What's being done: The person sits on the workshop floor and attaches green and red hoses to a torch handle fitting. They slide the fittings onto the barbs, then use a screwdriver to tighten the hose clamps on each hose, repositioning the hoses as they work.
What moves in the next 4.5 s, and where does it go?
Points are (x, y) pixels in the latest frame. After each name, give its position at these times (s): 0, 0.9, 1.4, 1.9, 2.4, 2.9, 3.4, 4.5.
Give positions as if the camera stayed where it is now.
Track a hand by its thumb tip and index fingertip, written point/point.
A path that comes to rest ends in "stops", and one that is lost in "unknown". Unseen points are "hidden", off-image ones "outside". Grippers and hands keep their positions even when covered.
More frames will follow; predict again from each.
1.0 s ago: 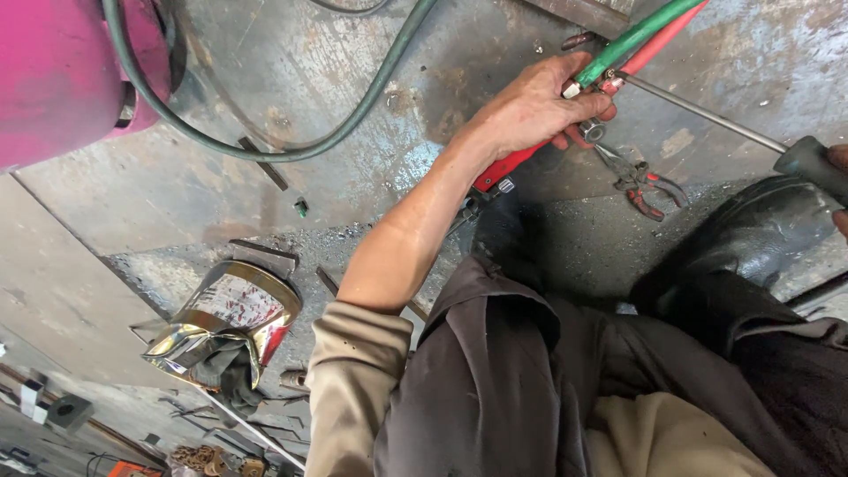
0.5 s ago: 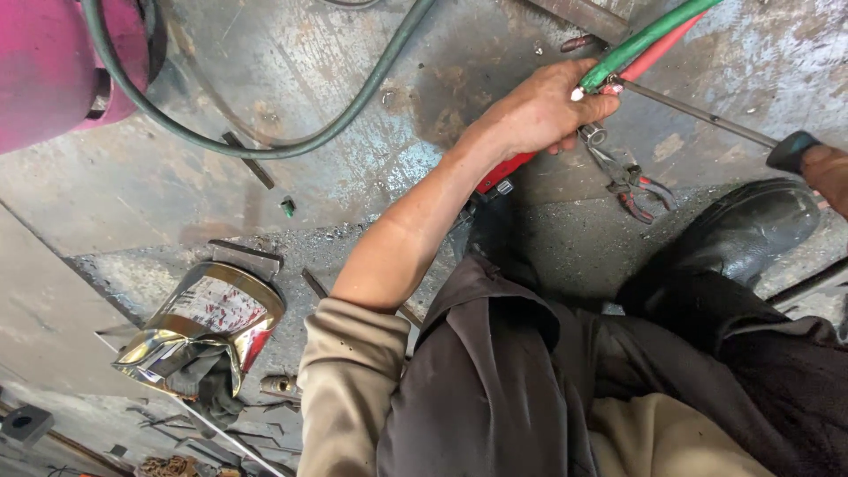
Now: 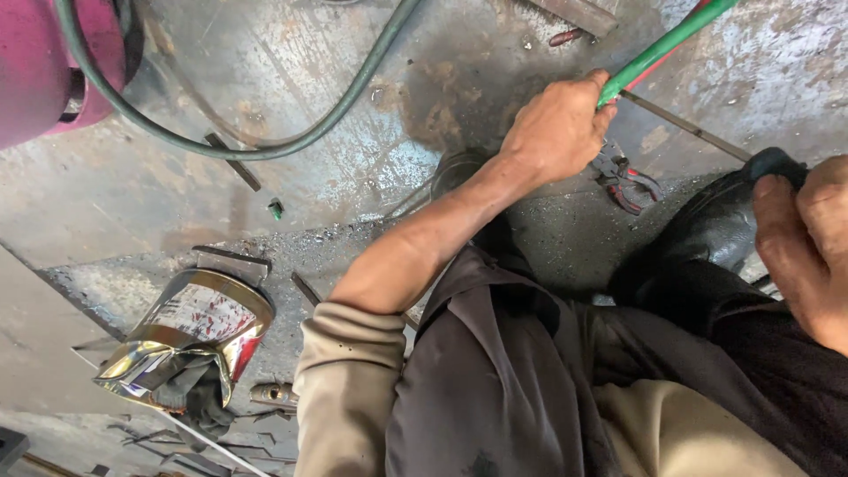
black-handled screwdriver: (726, 147) (686, 161) (708, 171) (668, 148) (705, 154) (687, 133) (706, 142) (688, 130)
torch handle with green and red hoses: (615, 87) (597, 95) (602, 95) (603, 94) (605, 98) (599, 100) (601, 105) (609, 104)
left hand: (613, 108)/(604, 86) (590, 123)/(571, 127) (591, 121)/(574, 116) (592, 118)/(573, 115) (591, 122)/(575, 117) (594, 121)/(575, 120) (594, 126)/(574, 124) (602, 124)/(580, 122)
right hand: (771, 216)/(770, 206) (747, 214)/(715, 160) (719, 206)/(730, 171) (732, 200)/(688, 140) (740, 196)/(739, 151) (749, 186)/(705, 133) (751, 190)/(742, 142) (751, 172)/(716, 114)

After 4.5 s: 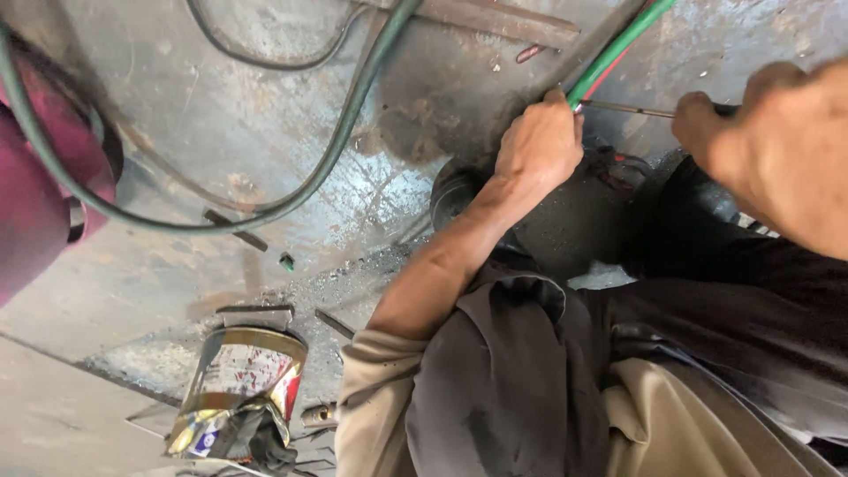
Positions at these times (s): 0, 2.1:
black-handled screwdriver: (665, 114) outside
torch handle with green and red hoses: (580, 94) (728, 122)
left hand: (578, 115)/(557, 116) (773, 149)/(727, 120)
right hand: (738, 142)/(689, 92) outside

